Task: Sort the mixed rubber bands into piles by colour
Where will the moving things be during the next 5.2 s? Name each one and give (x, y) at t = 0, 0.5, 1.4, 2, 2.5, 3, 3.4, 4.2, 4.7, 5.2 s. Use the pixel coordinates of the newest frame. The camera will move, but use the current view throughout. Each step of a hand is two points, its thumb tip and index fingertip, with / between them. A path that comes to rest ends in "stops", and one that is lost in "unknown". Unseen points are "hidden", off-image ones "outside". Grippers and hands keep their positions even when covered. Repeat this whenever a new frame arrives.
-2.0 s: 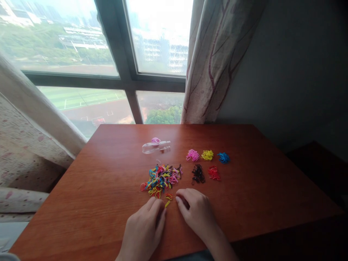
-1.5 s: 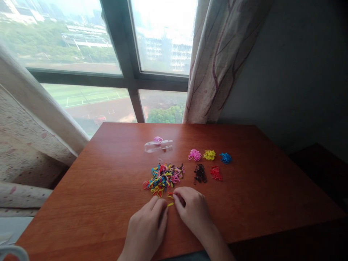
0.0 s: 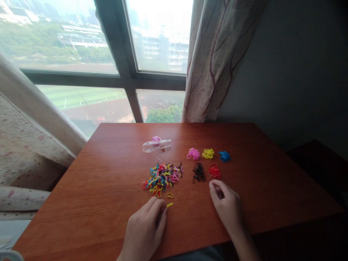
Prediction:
yellow rubber band: (170, 205) (197, 160) hidden hidden hidden hidden hidden hidden hidden hidden
yellow rubber band: (170, 195) (170, 195) (170, 195) (170, 195) (171, 198) (170, 198) (169, 199) (171, 204) (175, 196) (213, 155)
left hand: (163, 210)/(165, 212) (192, 162)/(194, 163) (185, 160)/(188, 160) (159, 202)/(165, 201) (168, 198)/(169, 203) (168, 199)/(168, 204) (165, 203)/(166, 203) (165, 204)/(167, 207) stops
right hand: (212, 185)/(209, 187) (196, 194)/(192, 196) (196, 195)/(192, 197) (180, 198)/(176, 202) (180, 199)/(176, 202) (181, 200)/(177, 203) (180, 200)/(177, 204) (176, 206)/(172, 205) (182, 198)/(178, 199) (218, 157)/(216, 157)

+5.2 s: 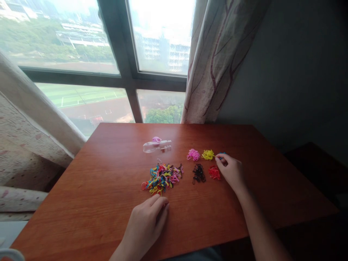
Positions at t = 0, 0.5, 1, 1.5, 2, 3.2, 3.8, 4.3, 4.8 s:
red rubber band: hidden hidden hidden hidden hidden hidden (168, 192) (177, 201) (178, 201)
left hand: (165, 206)/(167, 208) (165, 206)/(167, 209) (164, 206)/(167, 207) (155, 198)/(156, 190) (152, 198)/(155, 195) (156, 187)/(159, 188) (163, 194)/(167, 196) (171, 203)/(177, 205) (172, 202)/(178, 202)
right hand: (217, 158)/(216, 158) (214, 158)/(212, 158) (206, 169)/(203, 170) (189, 195)/(186, 197) (189, 195)/(185, 196) (189, 194)/(185, 196) (189, 194)/(185, 196) (183, 203)/(179, 201) (185, 202)/(180, 204)

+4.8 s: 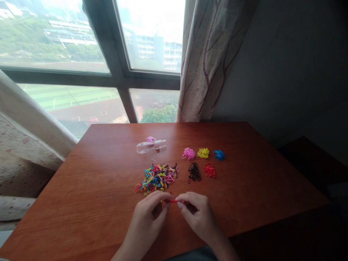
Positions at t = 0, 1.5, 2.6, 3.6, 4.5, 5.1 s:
red rubber band: (173, 202) (215, 176) hidden hidden hidden hidden
red rubber band: hidden hidden hidden hidden (154, 193) (168, 203)
left hand: (167, 203)/(173, 203) (153, 206)/(160, 203) (149, 204)/(156, 199) (153, 197)/(159, 197) (154, 195)/(154, 199) (167, 203)/(166, 204)
right hand: (180, 203)/(175, 205) (221, 178)/(218, 178) (184, 192)/(179, 192) (185, 196)/(178, 196) (185, 195)/(178, 195) (171, 208)/(168, 208)

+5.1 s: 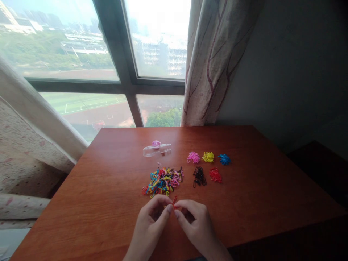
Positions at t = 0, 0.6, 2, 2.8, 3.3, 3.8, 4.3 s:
red rubber band: (173, 207) (221, 179) hidden hidden hidden hidden hidden
left hand: (173, 206)/(172, 208) (166, 210)/(168, 212) (165, 210)/(169, 210) (168, 202)/(169, 207) (158, 206)/(161, 203) (160, 202)/(163, 204) (156, 186)/(161, 177)
right hand: (177, 212)/(174, 211) (225, 182)/(223, 179) (193, 197)/(187, 197) stops

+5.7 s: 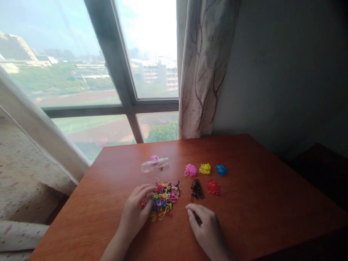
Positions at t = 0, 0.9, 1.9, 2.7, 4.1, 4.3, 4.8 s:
black rubber band: hidden hidden hidden hidden (169, 213) (173, 211) (198, 186)
left hand: (150, 196)/(157, 191) (152, 208)/(154, 206) (152, 242)/(156, 248) (151, 216)/(156, 212) (166, 214)/(170, 214) (170, 213)/(175, 212) (195, 191)/(198, 186)

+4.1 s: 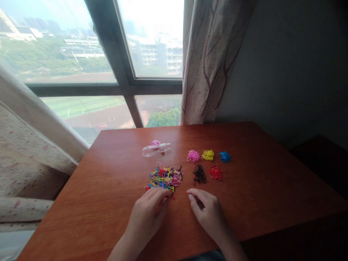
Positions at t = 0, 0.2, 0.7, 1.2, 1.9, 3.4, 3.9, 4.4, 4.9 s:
black rubber band: (170, 196) (175, 194) (199, 172) hidden hidden hidden hidden hidden hidden
left hand: (167, 198)/(171, 197) (171, 196)/(176, 195) (196, 176)/(199, 171) (155, 188)/(160, 188) (154, 199)/(159, 196) stops
right hand: (192, 196)/(187, 195) (192, 196)/(186, 196) (193, 196)/(187, 198) (192, 196)/(186, 196) (179, 192)/(174, 193) (186, 182)/(183, 182) (185, 180)/(183, 180) (187, 183)/(185, 183) (189, 188)/(187, 190)

